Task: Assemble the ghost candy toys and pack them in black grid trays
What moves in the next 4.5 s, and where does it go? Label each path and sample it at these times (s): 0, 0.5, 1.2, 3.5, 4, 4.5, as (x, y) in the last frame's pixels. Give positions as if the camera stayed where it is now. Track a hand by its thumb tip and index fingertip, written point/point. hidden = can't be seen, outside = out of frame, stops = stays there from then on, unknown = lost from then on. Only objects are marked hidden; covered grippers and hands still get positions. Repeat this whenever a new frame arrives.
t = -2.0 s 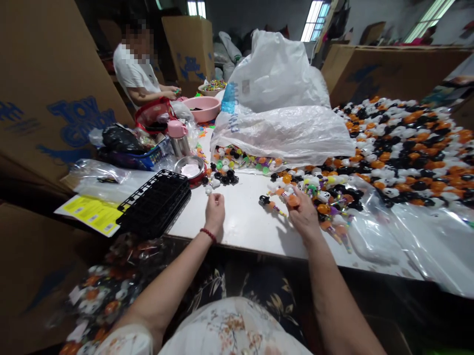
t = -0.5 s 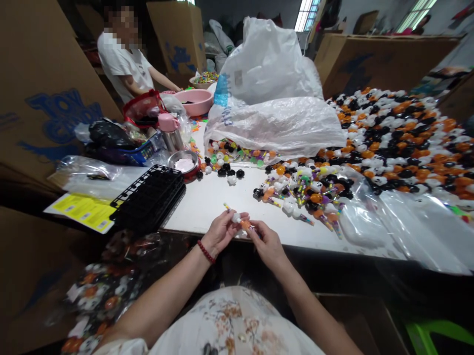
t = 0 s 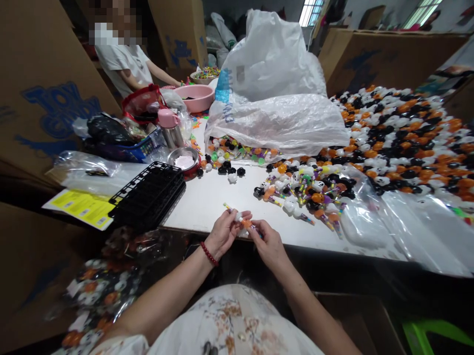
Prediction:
orange-topped candy stick: (248, 225) (248, 225) (253, 224) hidden hidden (225, 238)
white-topped candy stick: (236, 215) (237, 215) (208, 180) hidden hidden hidden
left hand: (239, 209)/(237, 213) (237, 209)/(238, 212) (221, 183)/(218, 181) unknown

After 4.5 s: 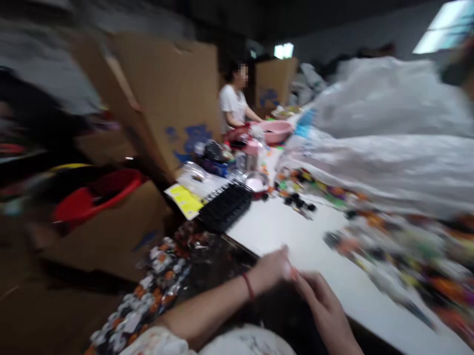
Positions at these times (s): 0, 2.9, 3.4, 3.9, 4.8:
orange-topped candy stick: (294, 274) hidden (350, 243) stops
white-topped candy stick: hidden hidden (306, 233) (298, 230) (326, 223)
black ghost head cap: hidden hidden (279, 230) (284, 232) (313, 216)

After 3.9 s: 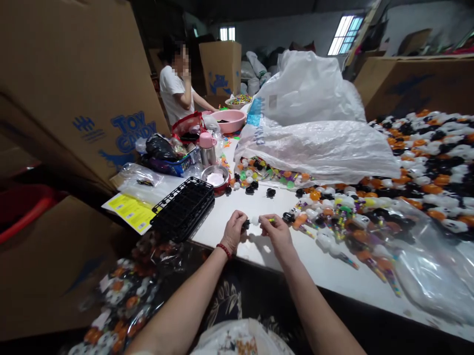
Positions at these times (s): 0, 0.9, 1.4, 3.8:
white-topped candy stick: (257, 220) (280, 207) hidden hidden
black ghost head cap: (245, 225) (269, 203) hidden hidden
right hand: (261, 217)/(262, 220) (286, 207)/(284, 211) (265, 195)/(263, 189) (256, 218)/(253, 219)

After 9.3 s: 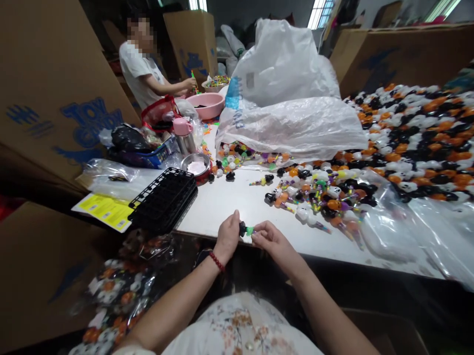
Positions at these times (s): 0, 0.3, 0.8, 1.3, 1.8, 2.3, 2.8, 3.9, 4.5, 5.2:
green-topped candy stick: (250, 231) (251, 231) (248, 231) (254, 229) (258, 230) (257, 234) (259, 231) (256, 242) (253, 243) (251, 256)
black ghost head cap: (242, 229) (244, 228) (244, 230) (246, 230) (246, 233) hidden hidden (247, 240) (247, 239) (249, 249)
left hand: (237, 211)/(240, 226) (241, 211)/(242, 226) (243, 211)/(244, 228) (245, 213)/(249, 223) (251, 222)/(251, 228) (253, 228)/(252, 232) (253, 233)/(253, 236) (245, 221)/(246, 232) (244, 222)/(243, 234) (253, 227)/(252, 243)
right hand: (253, 233)/(254, 232) (255, 233)/(254, 236) (251, 229)/(251, 236) (259, 230)/(253, 225) (262, 228)/(262, 240) (262, 231)/(264, 245) (263, 236)/(257, 221) (256, 244)/(253, 243) (256, 247)/(249, 243) (254, 255)/(254, 257)

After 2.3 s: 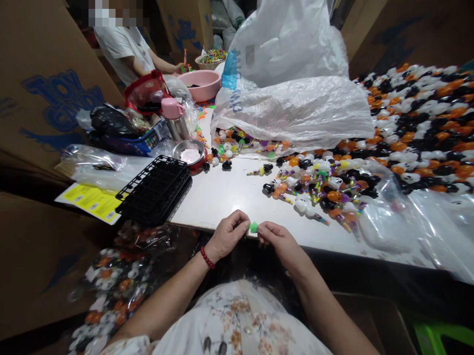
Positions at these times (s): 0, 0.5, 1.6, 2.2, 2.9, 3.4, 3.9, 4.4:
green-topped candy stick: (254, 228) (256, 225) (253, 236) (250, 238) (247, 251) (253, 232) (247, 242) (245, 226)
black ghost head cap: hidden hidden (244, 234) (244, 232) (245, 243) (247, 234) (242, 229) (237, 224)
left hand: (250, 222)/(249, 226) (250, 227)/(250, 230) (241, 214)/(242, 226) (241, 215)/(240, 227) (250, 220)/(248, 237) (249, 218)/(253, 228) (244, 219)/(246, 236) (234, 207)/(240, 218)
right hand: (260, 225)/(262, 239) (260, 230)/(254, 215) (253, 239)/(250, 237) (252, 242)/(245, 237) (250, 250)/(251, 252) (254, 235)/(260, 234) (249, 245)/(251, 249) (255, 224)/(250, 222)

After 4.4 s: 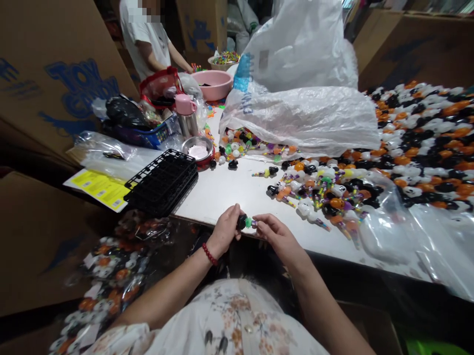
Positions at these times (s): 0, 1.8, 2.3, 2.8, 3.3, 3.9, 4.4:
pale green-topped candy stick: hidden hidden (245, 161) (244, 163) (245, 165) (241, 172) hidden
left hand: (240, 204)/(244, 216) (228, 153)/(234, 162) (236, 152)/(241, 163) (237, 152)/(242, 164) (239, 153)/(243, 165) (243, 158)/(246, 172) (238, 162)/(239, 150)
right hand: (260, 222)/(255, 220) (246, 153)/(244, 154) (254, 152)/(259, 154) (253, 156)/(256, 160) (250, 161)/(253, 164) (243, 172)/(245, 176) (259, 156)/(258, 152)

